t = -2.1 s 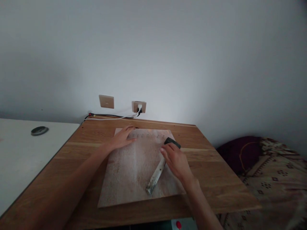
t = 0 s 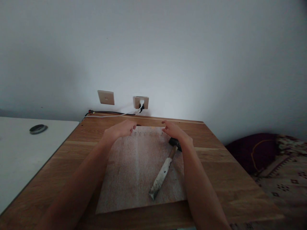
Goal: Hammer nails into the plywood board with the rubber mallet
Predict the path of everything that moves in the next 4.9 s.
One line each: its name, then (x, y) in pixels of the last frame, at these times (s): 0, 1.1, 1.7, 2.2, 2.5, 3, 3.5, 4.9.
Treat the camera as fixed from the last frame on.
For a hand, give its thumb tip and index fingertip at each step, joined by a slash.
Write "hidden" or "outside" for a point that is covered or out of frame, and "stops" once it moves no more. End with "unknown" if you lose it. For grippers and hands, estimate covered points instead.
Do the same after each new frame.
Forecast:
right hand: (164, 129)/(161, 123) (158, 133)/(155, 133) (153, 133)/(151, 134) (152, 133)/(149, 133) (148, 133)/(146, 133) (146, 133)/(145, 134) (149, 129)/(145, 130) (156, 114)/(152, 112)

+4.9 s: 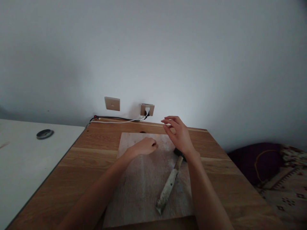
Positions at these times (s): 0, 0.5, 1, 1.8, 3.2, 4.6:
plywood board: (153, 172) (153, 172) (153, 172) (153, 169) (116, 164) (152, 175)
left hand: (158, 146)/(154, 149) (154, 157)/(156, 161) (155, 158)/(158, 158) (145, 184)/(148, 181) (59, 206)/(76, 191) (152, 209)/(160, 202)
right hand: (164, 124)/(160, 122) (164, 126)/(158, 123) (167, 126)/(161, 123) (189, 184)/(184, 176) (156, 200)/(153, 184) unknown

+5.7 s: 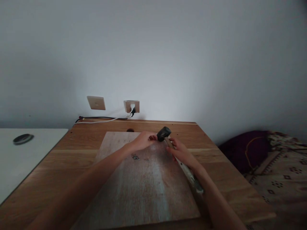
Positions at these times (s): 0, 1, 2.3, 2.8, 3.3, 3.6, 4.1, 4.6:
left hand: (154, 142)/(157, 142) (157, 142)/(162, 140) (156, 143)/(158, 137) (150, 166)/(155, 171) (151, 141)/(156, 140) stops

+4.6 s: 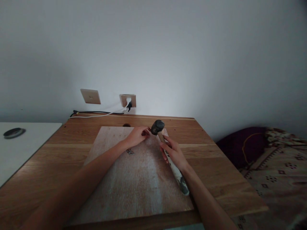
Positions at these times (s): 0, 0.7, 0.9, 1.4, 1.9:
left hand: (147, 137)/(151, 133) (136, 147)/(142, 145) (134, 158)/(139, 157) (133, 156)/(136, 158) (141, 135)/(144, 135)

